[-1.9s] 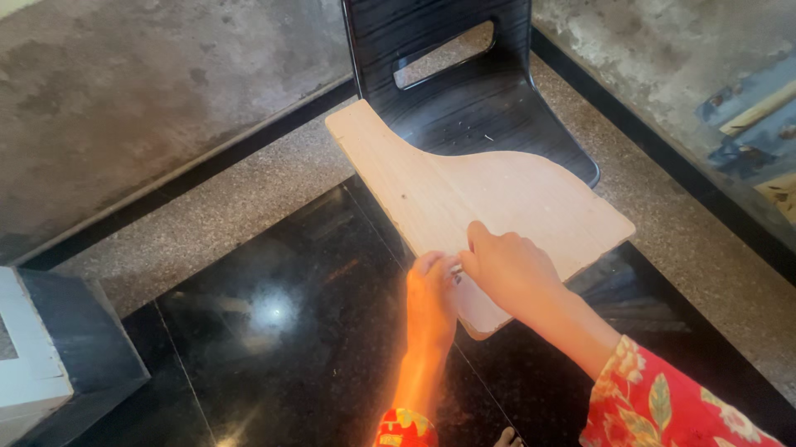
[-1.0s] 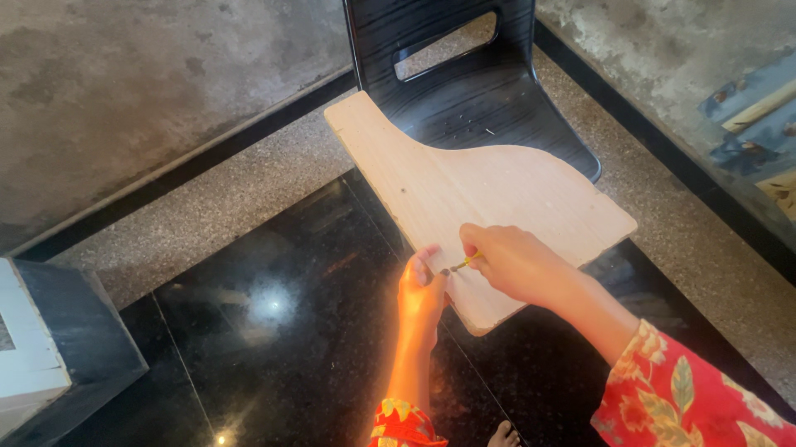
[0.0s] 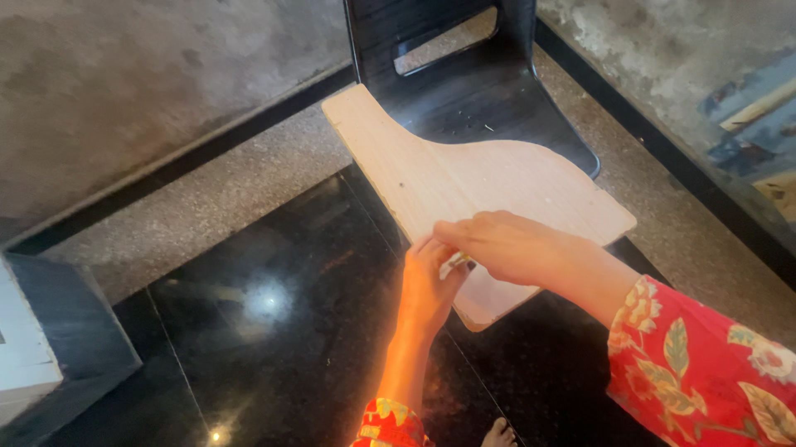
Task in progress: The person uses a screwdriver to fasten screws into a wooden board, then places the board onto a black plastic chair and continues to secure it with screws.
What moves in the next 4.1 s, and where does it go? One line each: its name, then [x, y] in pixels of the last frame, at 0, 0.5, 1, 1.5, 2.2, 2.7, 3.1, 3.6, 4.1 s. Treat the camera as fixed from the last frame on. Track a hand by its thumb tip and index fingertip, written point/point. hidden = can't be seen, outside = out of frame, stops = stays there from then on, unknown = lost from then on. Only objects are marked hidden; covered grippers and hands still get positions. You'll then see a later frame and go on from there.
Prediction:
yellow-handled screwdriver: [463, 258] [471, 251] [462, 258] [468, 255] [458, 261] [466, 253] [466, 246] [467, 238] [471, 250]
left hand: [466, 266]/[468, 246] [470, 258]/[472, 243] [423, 266]/[433, 242] [456, 273]/[461, 242] [428, 266]/[443, 247] [432, 271]/[452, 241] [457, 261]/[458, 251] [458, 262]/[466, 252] [439, 259]/[447, 245]
right hand: [483, 249]/[455, 245] [474, 240]/[501, 255] [465, 250]/[478, 249] [493, 259]/[480, 262] [456, 249]/[475, 256] [486, 255]/[464, 251] [480, 269]/[438, 262] [450, 248]/[483, 249] [480, 259]/[480, 251]

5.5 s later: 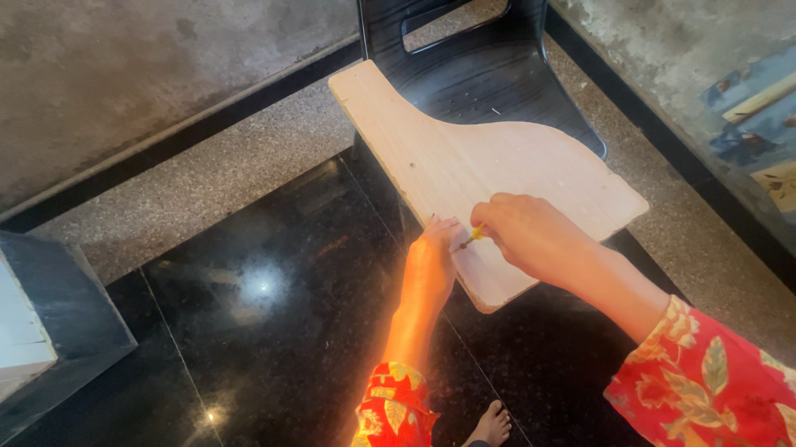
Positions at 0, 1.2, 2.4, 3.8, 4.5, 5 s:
yellow-handled screwdriver: [478, 232] [474, 234] [473, 242] hidden [495, 226] [496, 224]
left hand: [447, 245]/[459, 227] [468, 249]/[475, 232] [465, 248]/[484, 233] [474, 236]/[478, 216] [458, 247]/[472, 219] [489, 232]/[483, 220]
right hand: [492, 230]/[483, 229] [496, 238]/[485, 232] [485, 250]/[472, 236] [501, 262]/[483, 217] [504, 219]/[478, 216] [488, 245]/[471, 193]

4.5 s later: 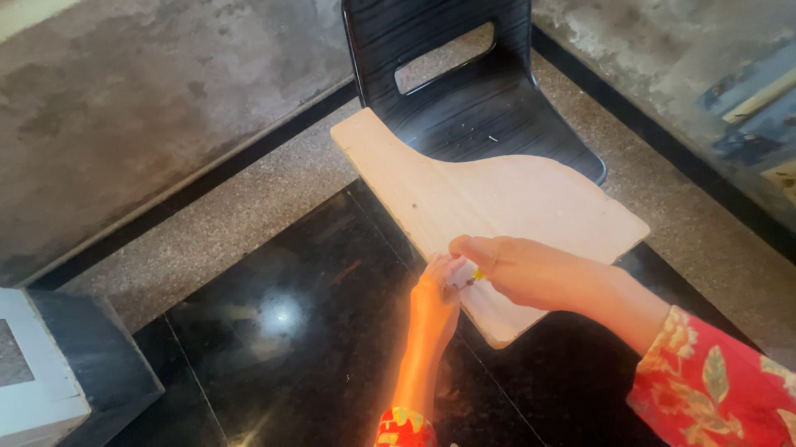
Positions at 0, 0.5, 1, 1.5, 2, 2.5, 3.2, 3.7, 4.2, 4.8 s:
left hand: [452, 287]/[463, 260] [477, 275]/[470, 264] [454, 274]/[469, 262] [477, 282]/[476, 267] [442, 279]/[459, 255] [462, 281]/[469, 256] [443, 277]/[460, 248] [447, 274]/[458, 250] [445, 275]/[458, 250] [470, 277]/[466, 261]
right hand: [486, 266]/[463, 264] [471, 295]/[452, 244] [472, 269]/[487, 264] [500, 271]/[455, 276] [464, 255]/[484, 258] [488, 263]/[461, 261] [472, 258]/[467, 251] [481, 264]/[487, 266] [480, 269]/[491, 273] [465, 278]/[443, 274]

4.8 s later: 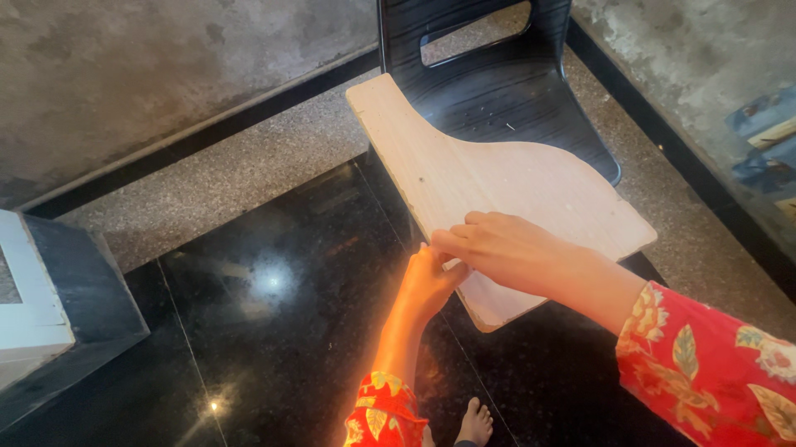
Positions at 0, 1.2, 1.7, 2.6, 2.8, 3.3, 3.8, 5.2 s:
yellow-handled screwdriver: hidden [472, 244] [474, 247] [468, 252] [470, 231] [479, 230] [478, 230] [479, 244]
left hand: [470, 262]/[468, 246] [476, 255]/[470, 236] [466, 268]/[466, 236] [468, 258]/[462, 243] [471, 255]/[466, 236] [471, 254]/[476, 241] [467, 253]/[475, 239] [470, 262]/[458, 196]
right hand: [465, 262]/[444, 255] [489, 247]/[465, 246] [484, 240]/[478, 238] [477, 253]/[442, 252] [465, 245]/[495, 235] [461, 238]/[499, 241] [461, 238]/[494, 238] [492, 240]/[475, 239]

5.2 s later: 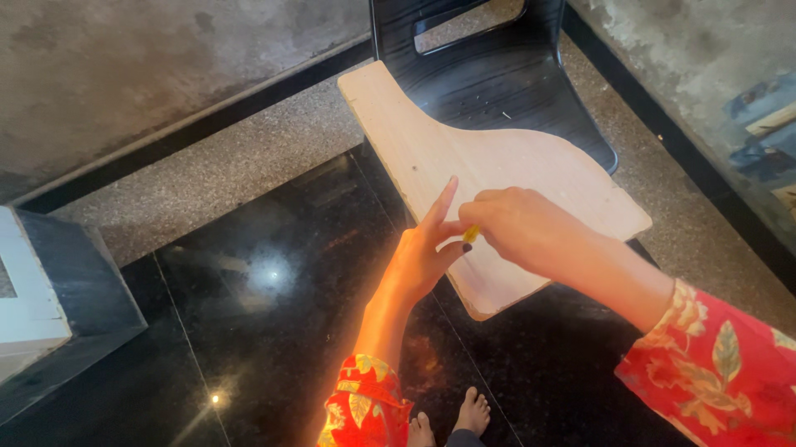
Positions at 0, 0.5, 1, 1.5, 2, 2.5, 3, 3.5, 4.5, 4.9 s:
yellow-handled screwdriver: [471, 233] [529, 204] [534, 201] [535, 195] [521, 203] [495, 207] [493, 215] [487, 217] [479, 220] [473, 225]
left hand: [462, 252]/[450, 184] [445, 252]/[455, 241] [451, 254]/[452, 253] [448, 254]/[449, 253] [439, 250]/[444, 249] [449, 246]/[466, 247] [450, 248]/[465, 251] [452, 250]/[458, 249] stops
right hand: [485, 229]/[468, 228] [569, 193]/[561, 196] [573, 199]/[570, 204] [576, 198]/[574, 204] [560, 191]/[552, 195] [519, 184]/[511, 185] [500, 207]/[504, 195] [489, 212]/[491, 198] [483, 220]/[481, 204] [477, 229]/[470, 212]

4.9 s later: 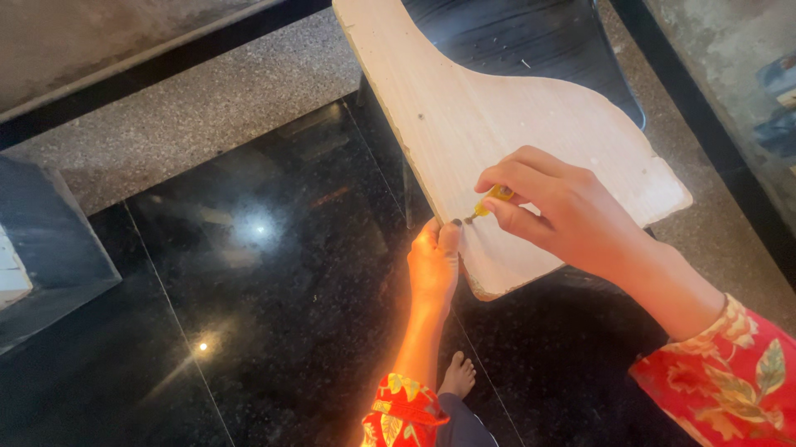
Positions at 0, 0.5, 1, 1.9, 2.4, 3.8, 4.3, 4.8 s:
yellow-handled screwdriver: [489, 202] [484, 198] [486, 192] [480, 198] [487, 208] [480, 208] [554, 147] [533, 195]
left hand: [454, 226]/[458, 218] [455, 221]/[463, 217] [457, 221]/[462, 214] [451, 219]/[456, 213] [453, 220]/[460, 212] [456, 220]/[443, 205] [464, 233]/[479, 213] [468, 229]/[479, 224]
right hand: [494, 207]/[486, 187] [486, 198]/[475, 168] [491, 188]/[483, 159] [483, 189]/[499, 181] [501, 218]/[477, 200] [498, 218]/[434, 188] [585, 138]/[572, 124] [559, 196]/[546, 190]

